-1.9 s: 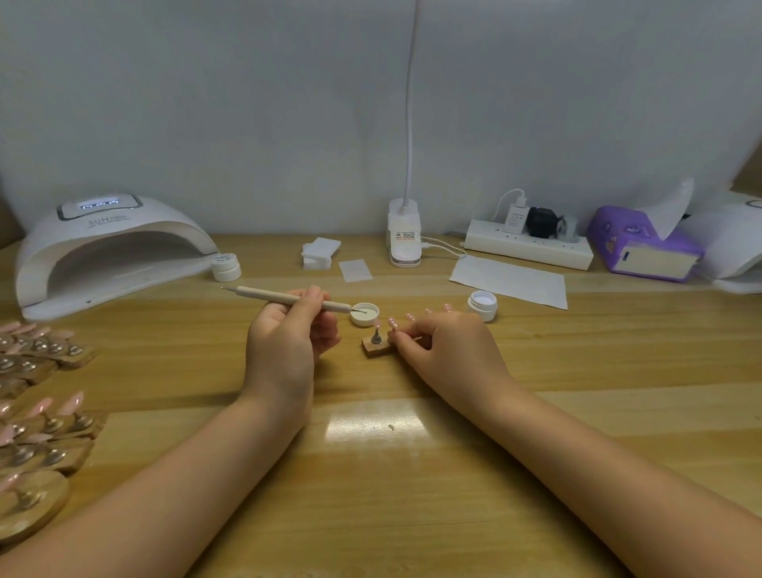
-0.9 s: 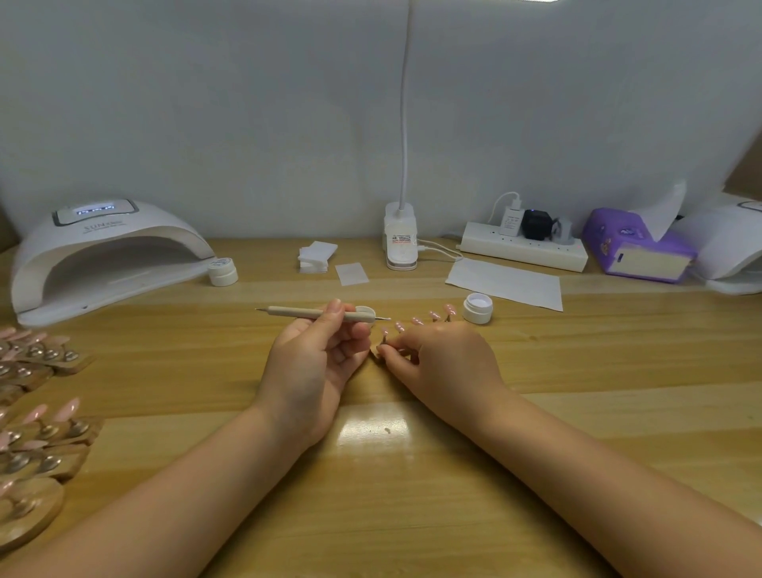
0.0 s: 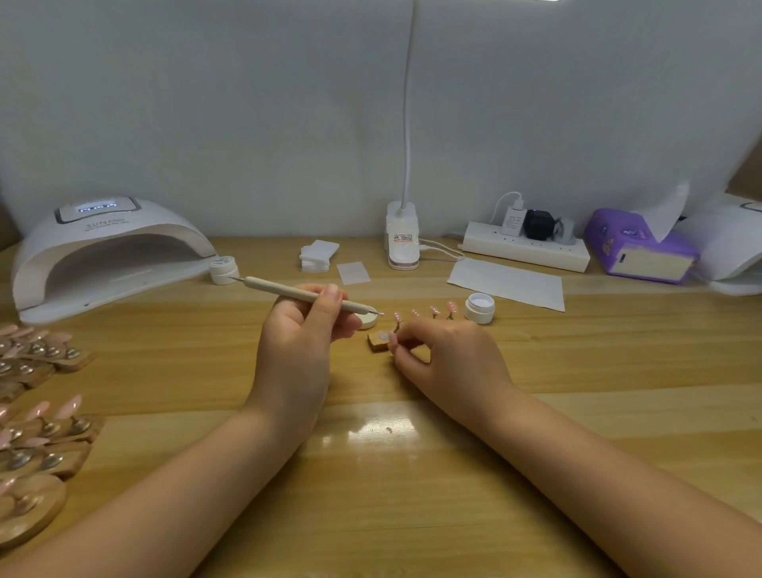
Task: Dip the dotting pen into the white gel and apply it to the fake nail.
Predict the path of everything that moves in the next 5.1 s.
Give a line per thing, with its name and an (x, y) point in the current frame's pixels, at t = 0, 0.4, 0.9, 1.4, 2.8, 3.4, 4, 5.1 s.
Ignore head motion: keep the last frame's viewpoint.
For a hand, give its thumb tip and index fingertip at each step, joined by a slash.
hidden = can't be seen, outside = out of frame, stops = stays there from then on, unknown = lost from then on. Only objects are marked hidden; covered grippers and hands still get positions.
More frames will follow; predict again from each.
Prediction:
cream dotting pen: (308, 296) (316, 295) (327, 302) (329, 303) (328, 304) (326, 304) (325, 307) (331, 328)
pink fake nail on metal stand: (393, 341) (397, 322) (395, 323) (394, 323) (395, 322) stops
left hand: (329, 285)/(340, 292) (350, 289)/(358, 295) (364, 299)/(372, 299) (366, 303)/(372, 305) (366, 303)/(371, 305) (366, 303)/(371, 304) (364, 305)/(371, 308) (356, 304)/(370, 293)
right hand: (391, 335)/(393, 341) (390, 327)/(394, 333) (386, 326)/(388, 331) (384, 329)/(387, 330) (387, 330)/(387, 333) (386, 329)/(385, 333) (386, 328)/(386, 326) (387, 324)/(387, 323)

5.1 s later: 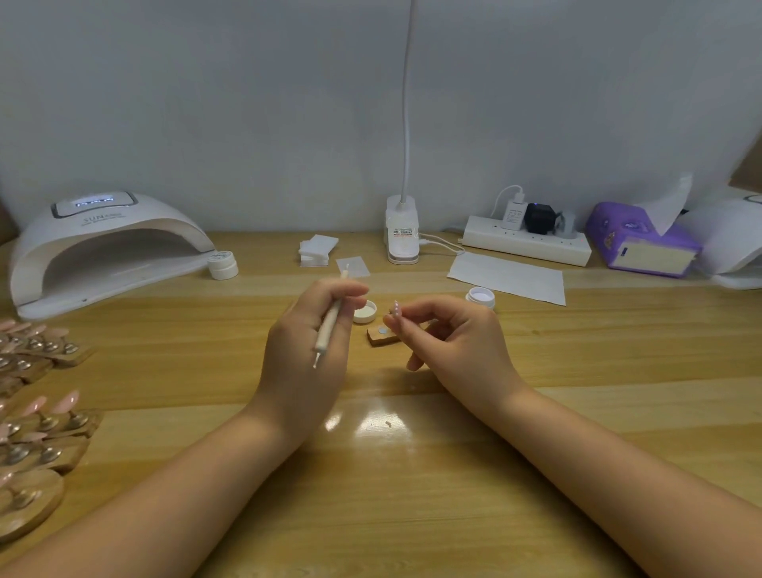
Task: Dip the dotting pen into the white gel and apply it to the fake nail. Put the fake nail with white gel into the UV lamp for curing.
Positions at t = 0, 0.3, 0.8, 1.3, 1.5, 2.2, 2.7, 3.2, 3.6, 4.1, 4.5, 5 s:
cream dotting pen: (330, 322) (356, 337) (352, 335) (352, 337) (351, 338) (353, 340) (344, 336) (345, 338) (333, 322) (524, 294) (636, 306) (625, 321)
wooden holder with fake nails: (413, 330) (413, 330) (413, 330) (413, 330) (413, 330) (419, 331) (416, 341) (415, 345) (453, 338) (688, 268) outside outside
pink fake nail on metal stand: (396, 311) (395, 316) (388, 332) (385, 330) (385, 333) (385, 332) (378, 340) (376, 341) (409, 331) hidden hidden hidden
left hand: (354, 298)/(369, 286) (364, 334)/(374, 312) (349, 351)/(373, 319) (351, 349)/(373, 320) (351, 348)/(373, 320) (354, 346)/(374, 323) (347, 341)/(365, 322) (349, 341)/(366, 328) (342, 327)/(357, 300) (542, 305)/(550, 256) (652, 313)/(659, 278) (643, 324)/(654, 287)
right hand: (386, 318)/(386, 317) (388, 322)/(388, 326) (388, 326)/(385, 331) (386, 327)/(383, 330) (399, 320)/(413, 335) (450, 324)/(444, 304) (460, 347)/(462, 327) (449, 352)/(452, 333) (492, 338)/(491, 329) (716, 296)/(743, 302) outside outside

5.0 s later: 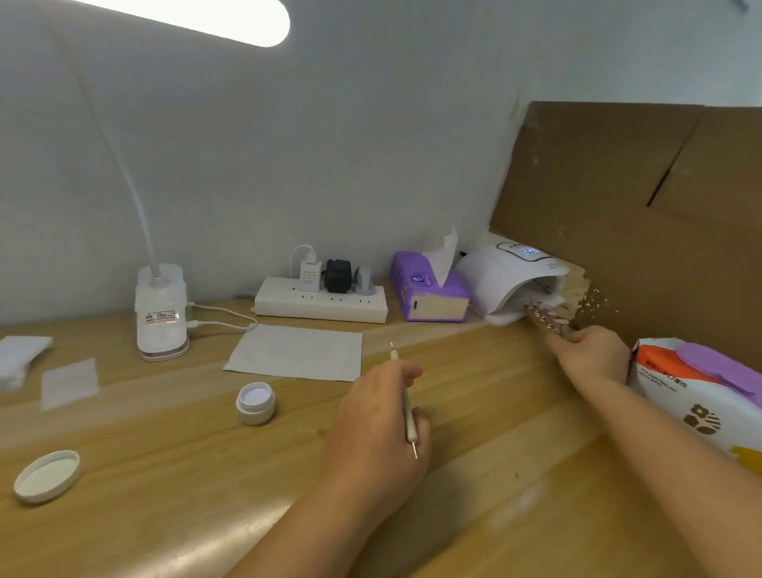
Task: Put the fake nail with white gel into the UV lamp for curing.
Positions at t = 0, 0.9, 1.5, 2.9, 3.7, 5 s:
cream dotting pen: (405, 403) (407, 403) (405, 402) (408, 404) outside hidden
wooden holder with fake nails: (545, 321) (524, 304) (512, 305) hidden hidden hidden
left hand: (420, 403)/(425, 361) (430, 403)/(434, 363) (422, 401)/(429, 365) (444, 388)/(421, 373) outside unknown
right hand: (546, 333)/(559, 352) (518, 299)/(525, 305) (524, 284)/(518, 250) (503, 291)/(500, 268) outside outside

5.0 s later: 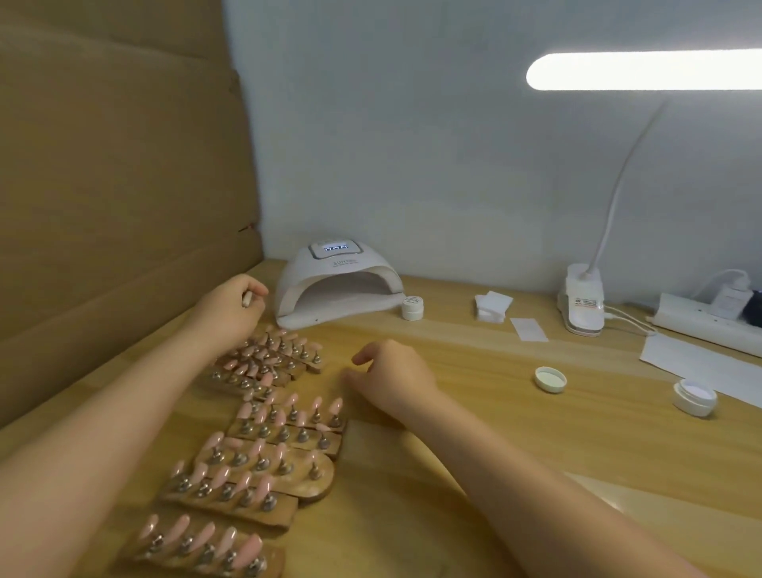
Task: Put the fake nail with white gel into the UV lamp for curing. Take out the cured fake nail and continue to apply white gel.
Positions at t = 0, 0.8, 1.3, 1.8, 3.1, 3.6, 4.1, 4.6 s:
cream dotting pen: (248, 298) (244, 289) (327, 287) (520, 339) (522, 385) (523, 385) (527, 369) (619, 365)
wooden holder with fake nails: (295, 353) (298, 352) (416, 383) (589, 428) (616, 431) stops
small open jar of white gel: (694, 397) (694, 397) (694, 397) (694, 397) (694, 397) (693, 396) (696, 393) (667, 396)
pink fake nail on metal stand: (317, 355) (318, 356) (446, 381) (625, 423) (631, 421) (631, 421) (631, 421) hidden
left hand: (259, 300)/(267, 294) (256, 290)/(267, 284) (343, 291)/(352, 287) (534, 336)/(545, 336) (523, 395)/(548, 387) (529, 391)/(548, 383) (549, 362)/(550, 342) (643, 351)/(648, 359)
right hand: (345, 367)/(354, 356) (317, 368)/(335, 366) (444, 395)/(453, 389) (627, 436)/(614, 417) (684, 395)/(694, 409) (665, 402)/(721, 363) (675, 395)/(724, 347) (641, 417)/(691, 347)

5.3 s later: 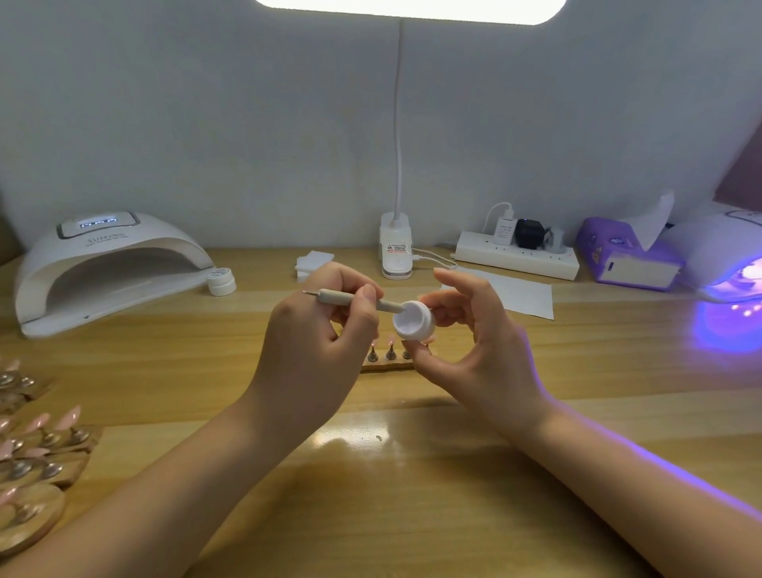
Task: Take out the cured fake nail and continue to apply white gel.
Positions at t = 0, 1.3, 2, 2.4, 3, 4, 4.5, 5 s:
cream dotting pen: (355, 300) (334, 280) (324, 281) (321, 284) (320, 289) (320, 290) (324, 267) (319, 267)
left hand: (371, 283)/(385, 295) (329, 248)/(351, 274) (311, 250)/(339, 275) (310, 258)/(338, 279) (317, 283)/(337, 281) (316, 286)/(336, 281) (313, 248)/(343, 257) (299, 256)/(349, 254)
right hand: (404, 349)/(435, 265) (405, 342)/(442, 260) (402, 336)/(440, 261) stops

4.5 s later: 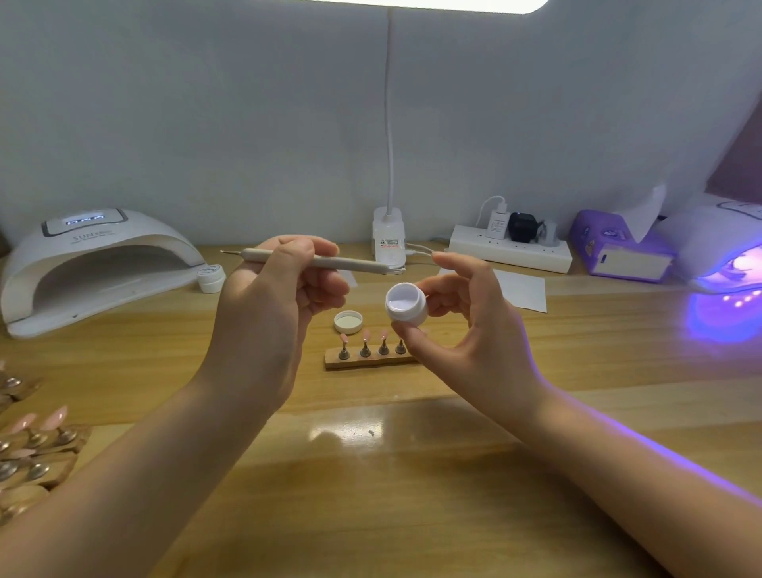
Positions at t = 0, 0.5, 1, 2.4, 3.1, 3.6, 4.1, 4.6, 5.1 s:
cream dotting pen: (313, 261) (308, 262) (306, 297) (312, 315) (334, 321) (330, 335) (327, 333) (338, 346) (341, 346)
small open jar of white gel: (406, 304) (408, 302) (446, 317) (451, 314) hidden hidden hidden hidden hidden
pink fake nail on metal stand: hidden hidden (419, 341) (417, 338) (406, 318) stops
left hand: (302, 242)/(332, 251) (288, 251)/(339, 248) (319, 281)/(335, 290) (324, 299)/(340, 312) (358, 303)/(369, 303) (362, 317)/(365, 313) (358, 312)/(363, 296) (369, 328)/(375, 314) (371, 329)/(379, 319)
right hand: (395, 327)/(432, 254) (397, 326)/(435, 252) (437, 324)/(471, 273) (412, 335)/(412, 337) (403, 326)/(402, 330) (405, 334)/(401, 326) (410, 321)/(405, 315) stops

